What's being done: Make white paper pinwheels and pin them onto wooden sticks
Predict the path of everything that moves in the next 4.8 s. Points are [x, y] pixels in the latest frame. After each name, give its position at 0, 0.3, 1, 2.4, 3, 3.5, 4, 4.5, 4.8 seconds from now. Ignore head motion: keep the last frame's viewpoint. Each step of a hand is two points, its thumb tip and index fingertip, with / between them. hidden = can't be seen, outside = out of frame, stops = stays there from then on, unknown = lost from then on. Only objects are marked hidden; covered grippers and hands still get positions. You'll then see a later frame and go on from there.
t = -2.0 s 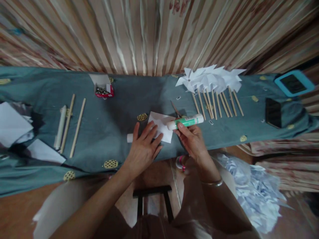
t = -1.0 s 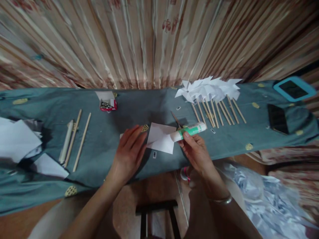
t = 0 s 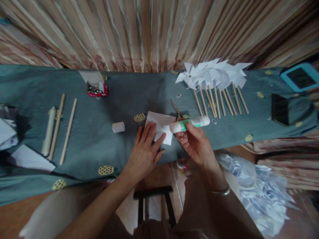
green and white glue stick: [190, 123] [189, 125] [186, 124] [174, 116] [174, 115] [173, 115] [171, 114] [169, 116] [168, 117]
right hand: [185, 122]/[183, 124] [183, 123]/[184, 125] [178, 123]/[179, 123] [159, 123]/[168, 122] [159, 122]/[167, 123] [158, 122]/[166, 124] [158, 122]/[165, 122] [156, 123]/[164, 124] [156, 124]/[163, 125]

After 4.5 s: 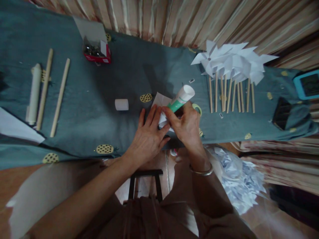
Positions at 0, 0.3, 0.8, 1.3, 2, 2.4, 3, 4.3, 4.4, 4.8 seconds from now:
green and white glue stick: [180, 100] [179, 101] [178, 103] [181, 104] [185, 104] [187, 103] [186, 101] [180, 103] stops
right hand: [164, 106]/[172, 109] [164, 108]/[171, 110] [163, 111]/[171, 112] [165, 113]/[173, 113] [168, 112]/[176, 114] [169, 110]/[176, 112] stops

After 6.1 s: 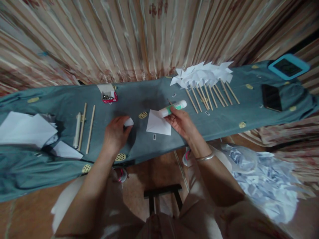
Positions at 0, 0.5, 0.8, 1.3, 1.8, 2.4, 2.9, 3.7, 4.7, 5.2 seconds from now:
green and white glue stick: [172, 109] [161, 114] [161, 115] [160, 115] [158, 116] [151, 116] [132, 114] stops
white glue stick cap: [129, 122] [143, 123] [145, 123] [146, 124] [146, 124] [138, 125] [123, 121] stops
white paper square with diagonal cuts: [159, 123] [159, 123] [159, 123] [159, 123] [159, 123] [159, 123] [159, 122] [160, 121] [164, 128] [163, 128]
left hand: [130, 125]/[131, 119] [147, 126]/[146, 118] [148, 126]/[147, 118] [149, 127]/[147, 118] [149, 127]/[148, 119] [145, 125]/[144, 119] [129, 121]/[126, 117] [162, 133]/[162, 132] [164, 140]/[166, 136] [164, 139]/[167, 137]
right hand: [168, 107]/[169, 110] [159, 114]/[159, 115] [159, 115]/[159, 116] [157, 116]/[157, 117] [153, 118]/[154, 119] [153, 120]/[155, 120] [170, 122]/[166, 122] [174, 127]/[167, 125] [168, 135]/[168, 137] [167, 134]/[167, 136]

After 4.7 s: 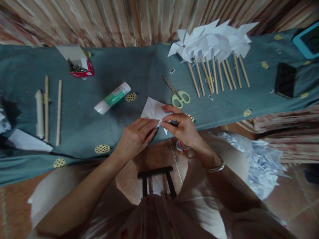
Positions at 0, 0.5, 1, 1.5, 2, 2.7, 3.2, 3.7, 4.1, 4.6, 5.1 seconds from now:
white paper square with diagonal cuts: [157, 115] [156, 115] [156, 115] [156, 115] [155, 114] [154, 114] [156, 115] [156, 116] [155, 119] [150, 122] [151, 122]
left hand: [156, 130]/[159, 125] [156, 129]/[160, 126] [155, 127]/[160, 125] [154, 126]/[160, 125] [154, 126]/[160, 125] [154, 127]/[158, 125] [155, 127]/[158, 124] [153, 127]/[159, 123] [145, 123]/[152, 119] [154, 135]/[153, 130] [152, 135]/[153, 134]
right hand: [161, 124]/[161, 126] [160, 123]/[161, 125] [160, 122]/[161, 123] [160, 122]/[160, 122] [164, 122]/[154, 120] [162, 121]/[154, 121] [170, 114]/[161, 105] [170, 113]/[162, 103] [172, 115]/[164, 108] [169, 124]/[160, 122] [169, 129]/[160, 125]

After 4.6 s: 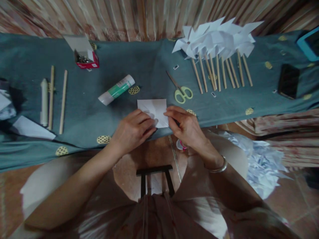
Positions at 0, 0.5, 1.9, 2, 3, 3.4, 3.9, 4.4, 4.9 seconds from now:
left hand: [155, 128]/[155, 123] [154, 128]/[154, 127] [157, 130]/[158, 128] [157, 130]/[158, 128] [156, 129]/[159, 127] [155, 129]/[159, 126] [156, 129]/[157, 128] [154, 129]/[157, 127] [143, 120]/[146, 119]
right hand: [170, 118]/[162, 116] [171, 123]/[162, 118] [159, 120]/[160, 120] [159, 120]/[160, 120] [162, 119]/[154, 120] [167, 120]/[156, 119] [159, 122]/[151, 122] [168, 110]/[159, 100] [171, 113]/[161, 106]

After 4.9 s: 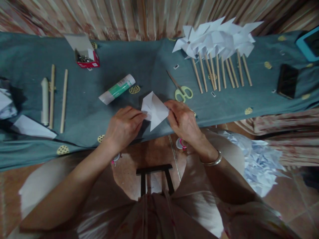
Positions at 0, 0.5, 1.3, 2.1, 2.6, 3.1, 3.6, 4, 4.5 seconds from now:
left hand: [143, 119]/[147, 118] [144, 119]/[149, 116] [153, 126]/[153, 126] [148, 129]/[152, 128] [151, 131]/[155, 127] stops
right hand: [171, 112]/[161, 106] [171, 115]/[162, 110] [172, 118]/[162, 114] [165, 124]/[160, 124] [160, 120]/[158, 122] [160, 119]/[158, 122] [161, 119]/[158, 121] [161, 119]/[157, 120] [159, 119]/[155, 118]

